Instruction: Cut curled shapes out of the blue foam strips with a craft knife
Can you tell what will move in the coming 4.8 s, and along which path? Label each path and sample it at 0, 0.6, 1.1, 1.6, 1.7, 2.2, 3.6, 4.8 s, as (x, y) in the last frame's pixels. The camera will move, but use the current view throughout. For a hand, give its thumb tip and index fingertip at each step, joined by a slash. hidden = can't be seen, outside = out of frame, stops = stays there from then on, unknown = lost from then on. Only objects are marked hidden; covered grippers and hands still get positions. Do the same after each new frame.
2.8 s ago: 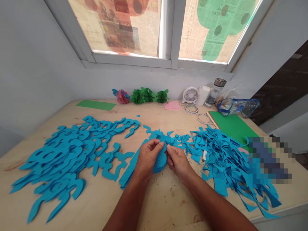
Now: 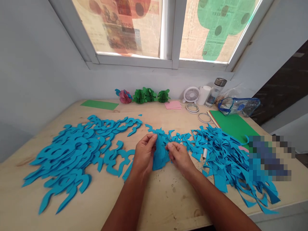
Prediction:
blue foam piece: (159, 146) (164, 142) (157, 135) (158, 137) (159, 138) (159, 138) (158, 135) (160, 136)
dark craft knife: hidden (180, 136) (170, 150) (170, 147) stops
left hand: (160, 136)/(157, 139) (167, 140)/(164, 143) (161, 135)/(159, 137) (164, 137)/(164, 139) (164, 137)/(164, 139) (164, 138)/(164, 140) (162, 137)/(160, 141) (166, 141)/(161, 145)
right hand: (167, 144)/(166, 152) (174, 139)/(174, 143) (170, 142)/(164, 152) stops

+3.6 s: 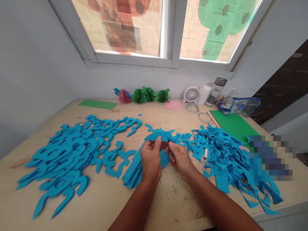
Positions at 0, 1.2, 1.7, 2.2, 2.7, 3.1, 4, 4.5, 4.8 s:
dark craft knife: (169, 147) (169, 148) (169, 149) (168, 149) (169, 150) (170, 149) (170, 150) (175, 143) (177, 140)
left hand: (162, 137)/(161, 141) (167, 141)/(162, 146) (167, 142)/(164, 147) (166, 141)/(160, 144) (167, 142)/(161, 146) (167, 141)/(162, 146) (166, 141)/(160, 144) (164, 140)/(158, 143) (170, 142)/(166, 141)
right hand: (169, 142)/(167, 154) (170, 142)/(166, 154) (170, 142)/(166, 154) (169, 143)/(165, 155) (168, 142)/(166, 155) (170, 142)/(166, 155) (168, 143)/(166, 156) (169, 143)/(166, 154) (172, 143)/(171, 146)

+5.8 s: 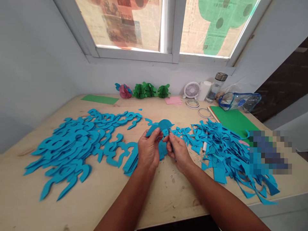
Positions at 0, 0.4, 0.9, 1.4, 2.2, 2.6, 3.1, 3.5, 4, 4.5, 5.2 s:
blue foam piece: (161, 126) (162, 128) (162, 128) (162, 127) (164, 128) (164, 128) (163, 131) (162, 133) (165, 133) stops
left hand: (162, 129)/(155, 130) (165, 131)/(159, 130) (165, 131)/(158, 130) (166, 130)/(158, 131) (163, 130)/(158, 134) (163, 131)/(158, 136) (163, 130)/(160, 130) (162, 131)/(159, 135) (164, 131)/(162, 134) stops
right hand: (169, 133)/(165, 142) (167, 135)/(165, 147) (167, 135)/(168, 149) (167, 135)/(168, 149) (167, 134)/(164, 145) (168, 134)/(165, 145) (166, 134)/(164, 146) (166, 135)/(164, 146) (169, 134)/(169, 147) (168, 134)/(166, 146) (169, 134)/(168, 146)

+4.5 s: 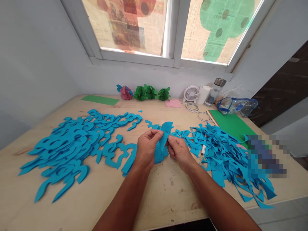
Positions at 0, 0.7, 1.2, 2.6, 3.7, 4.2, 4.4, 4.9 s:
dark craft knife: hidden hidden hidden (184, 130) (177, 133) (178, 133) (175, 135) (174, 143)
left hand: (164, 133)/(162, 135) (165, 134)/(163, 136) (165, 134)/(163, 136) (169, 138)/(171, 133) (169, 135)/(165, 136) (170, 136)/(165, 135) (167, 134)/(161, 133) (167, 134)/(162, 133)
right hand: (169, 136)/(166, 148) (169, 135)/(168, 148) (169, 135)/(170, 147) (180, 129)/(177, 135) (171, 136)/(171, 138) (171, 135)/(172, 137) (174, 132)/(172, 138) (171, 135)/(171, 147)

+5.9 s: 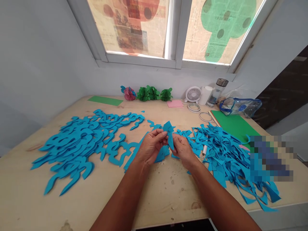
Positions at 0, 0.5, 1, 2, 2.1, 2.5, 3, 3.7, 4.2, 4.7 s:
blue foam piece: (169, 134) (169, 134) (168, 134) (167, 131) (167, 128) (164, 126) (168, 128) (170, 129) stops
dark craft knife: hidden hidden hidden (178, 132) (180, 131) (176, 132) (170, 139) (171, 142) stops
left hand: (169, 133)/(165, 134) (168, 133)/(164, 135) (168, 133)/(164, 135) (166, 132)/(162, 132) (170, 134)/(167, 135) (165, 133)/(161, 132) (164, 132)/(163, 129) (167, 133)/(167, 128) stops
right hand: (171, 134)/(173, 146) (171, 134)/(172, 147) (170, 133)/(170, 145) (171, 135)/(174, 139) (172, 134)/(175, 137) (170, 134)/(171, 139) (169, 134)/(166, 144) stops

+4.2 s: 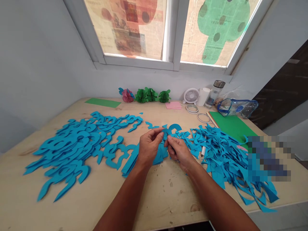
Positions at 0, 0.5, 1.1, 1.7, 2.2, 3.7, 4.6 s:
blue foam piece: (168, 131) (168, 131) (168, 131) (166, 128) (166, 128) (161, 125) (164, 127)
dark craft knife: (169, 144) (169, 145) (167, 141) (170, 137) (173, 134) (169, 146) (171, 146)
left hand: (166, 135)/(166, 129) (165, 134)/(166, 130) (164, 134)/(164, 134) (164, 133)/(159, 132) (167, 134)/(162, 134) (163, 133)/(161, 136) (165, 136)/(162, 139)
right hand: (168, 136)/(166, 146) (167, 135)/(166, 147) (166, 137)/(166, 148) (166, 137)/(164, 146) (169, 135)/(168, 140) (166, 136)/(163, 146) (168, 136)/(163, 146)

